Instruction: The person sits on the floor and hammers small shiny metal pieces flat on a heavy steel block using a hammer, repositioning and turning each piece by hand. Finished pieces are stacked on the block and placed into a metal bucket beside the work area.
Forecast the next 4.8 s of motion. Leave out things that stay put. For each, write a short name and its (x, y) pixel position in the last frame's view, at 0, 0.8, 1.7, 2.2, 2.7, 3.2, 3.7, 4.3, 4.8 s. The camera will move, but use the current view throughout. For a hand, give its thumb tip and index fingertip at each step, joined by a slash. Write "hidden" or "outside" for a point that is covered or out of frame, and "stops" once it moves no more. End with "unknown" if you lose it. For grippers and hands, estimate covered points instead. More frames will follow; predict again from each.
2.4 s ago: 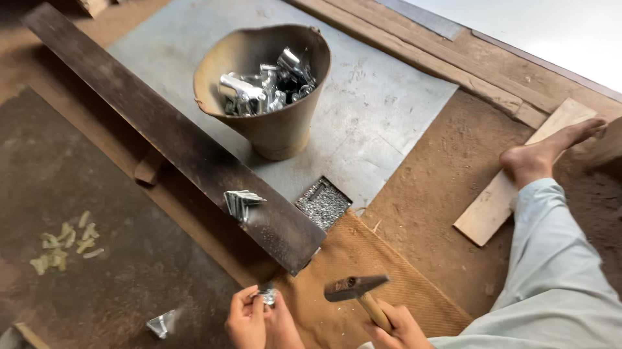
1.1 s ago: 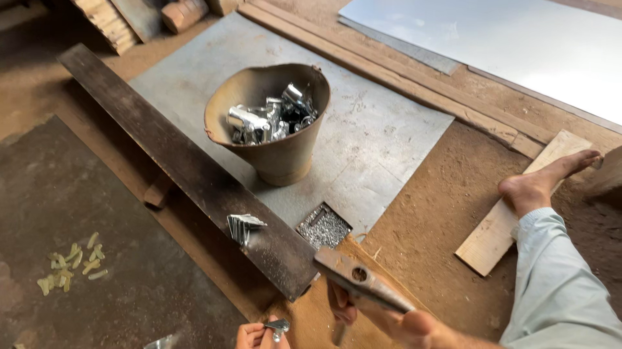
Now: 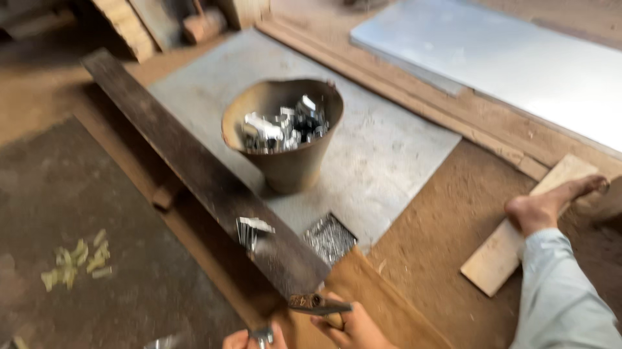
wooden-handled hammer: (328, 312) (338, 281) outside outside outside outside outside outside (347, 295)
shiny metal corner piece: (261, 335) (264, 335) outside outside stops
shiny metal corner piece: hidden hidden hidden hidden hidden (258, 243) (268, 265) (282, 272) (295, 278)
left hand: (270, 333)/(258, 343) (255, 327)/(250, 325) outside (250, 266)/(240, 270) (251, 249)/(247, 252) (252, 255)/(246, 255) (260, 263)/(251, 258) (279, 269)/(275, 262) (291, 276)/(287, 268)
right hand: (523, 165)/(596, 183) (365, 239)/(380, 227) outside outside outside (321, 299)/(318, 295) (300, 288)/(301, 278) outside (366, 322)/(375, 336)

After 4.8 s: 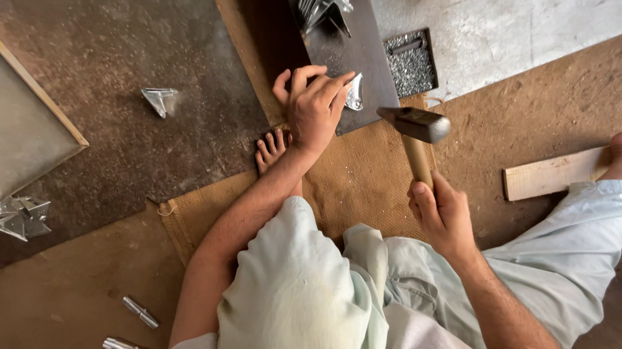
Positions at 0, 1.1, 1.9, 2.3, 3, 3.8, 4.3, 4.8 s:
wooden-handled hammer: (417, 150) (389, 209) (422, 219) stops
shiny metal corner piece: (353, 93) (374, 91) (289, 97) (329, 96) (284, 90) (283, 90) (271, 80) (283, 82)
left hand: (348, 87)/(350, 75) (357, 85)/(351, 79) (276, 97)/(271, 84) (305, 95)/(305, 74) (278, 105)/(272, 98) (281, 70)/(278, 65) (272, 84)/(268, 82) (280, 91)/(279, 93)
right hand: (418, 184)/(413, 196) (393, 219)/(398, 234) (361, 121)/(365, 118) (351, 108)/(364, 98) (431, 144)/(418, 153) outside outside (621, 167)/(552, 204)

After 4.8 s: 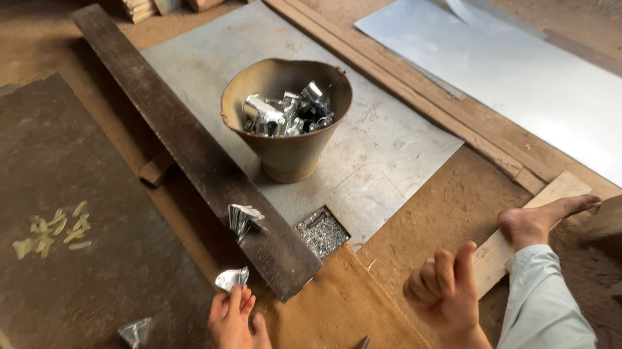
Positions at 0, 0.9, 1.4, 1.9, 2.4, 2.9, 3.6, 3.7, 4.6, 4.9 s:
wooden-handled hammer: (363, 344) (326, 292) (317, 283) (341, 300) (347, 285) outside outside outside outside (353, 335)
shiny metal corner piece: (232, 279) (284, 271) (290, 272) (290, 273) (289, 271) outside outside stops
shiny metal corner piece: hidden hidden hidden hidden hidden hidden hidden (242, 231) (262, 252) (278, 260)
left hand: (236, 287)/(237, 288) (276, 273)/(275, 267) (281, 275)/(281, 265) (283, 274)/(280, 265) (281, 277)/(279, 267) outside (238, 258)/(228, 259) (247, 238)/(237, 237) (257, 250)/(254, 242) (273, 257)/(272, 250)
right hand: (450, 247)/(434, 290) (359, 324)/(355, 333) (348, 317)/(358, 331) (350, 316)/(362, 325) (357, 326)/(360, 327) outside (321, 304)/(319, 300) (310, 294)/(309, 291) outside outside

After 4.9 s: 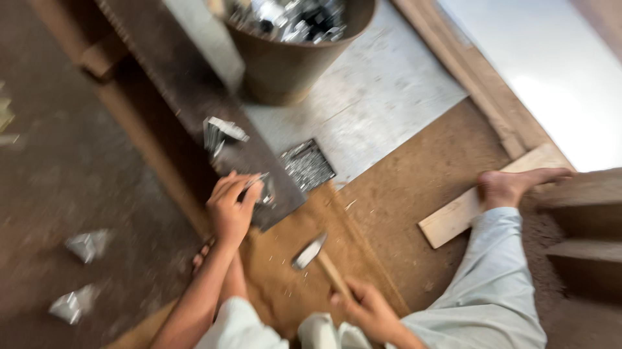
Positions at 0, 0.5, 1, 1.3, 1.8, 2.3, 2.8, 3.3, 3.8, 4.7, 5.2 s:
wooden-handled hammer: (328, 267) (315, 228) (315, 230) (373, 252) (338, 293) (337, 291) (337, 291) (332, 292) (325, 236) (317, 231) (298, 216)
shiny metal corner piece: (261, 188) (265, 196) (269, 201) (270, 200) (239, 203) (220, 200) (253, 185) (253, 188) (266, 186) (267, 200) (269, 199)
left hand: (257, 184)/(256, 177) (265, 189)/(263, 182) (266, 192)/(272, 182) (267, 191)/(272, 182) (247, 203)/(232, 191) (214, 200)/(210, 193) (244, 184)/(244, 176) (242, 184)/(242, 176) (258, 179)/(258, 170) (265, 195)/(269, 187) (266, 191)/(272, 185)
right hand: (338, 302)/(337, 302) (335, 259)/(334, 271) (321, 247)/(332, 250) (360, 269)/(355, 270) (354, 292)/(353, 290) (274, 216)/(275, 213) (268, 219)/(275, 199) (338, 318)/(343, 309) (329, 271)/(339, 277) (327, 263)/(333, 271) (320, 248)/(331, 257)

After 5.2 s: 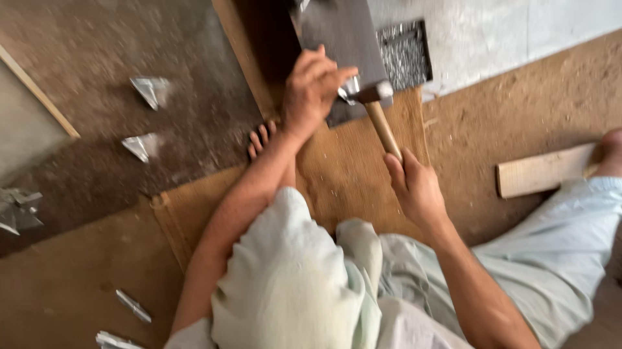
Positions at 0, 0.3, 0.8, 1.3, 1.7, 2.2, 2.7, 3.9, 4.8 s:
wooden-handled hammer: (379, 119) (426, 140) (395, 183) (375, 210) (378, 217) (378, 217) (379, 213) (393, 208) (392, 136)
shiny metal corner piece: (349, 88) (351, 88) (284, 105) (135, 141) (135, 147) stops
shiny metal corner piece: hidden hidden hidden hidden hidden outside (317, 18) (309, 60) (342, 81)
left hand: (346, 76)/(356, 71) (347, 78)/(354, 69) (274, 114)/(282, 103) (140, 146)/(78, 151) (245, 78)/(234, 72) (296, 17)/(289, 16) (302, 20)/(296, 15) (299, 65)/(297, 48) (345, 68)/(341, 58)
right hand: (389, 163)/(397, 175) (400, 182)/(413, 188) (393, 204)/(405, 220) (379, 206)/(382, 206) (362, 149)/(363, 142) (339, 101)/(353, 90) (381, 226)/(390, 214) (389, 239)/(393, 247) (400, 182)/(394, 193)

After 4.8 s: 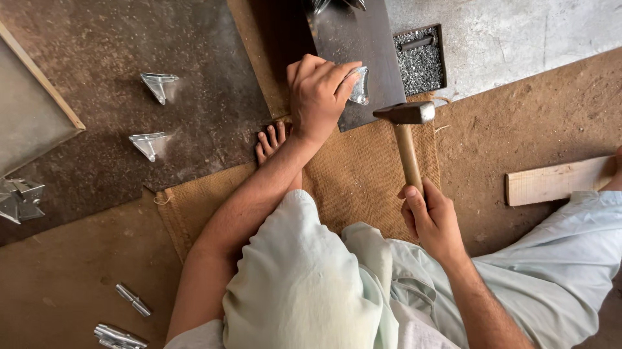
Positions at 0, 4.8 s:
shiny metal corner piece: (358, 85) (254, 99)
left hand: (361, 73)/(358, 63) (261, 110)/(259, 106)

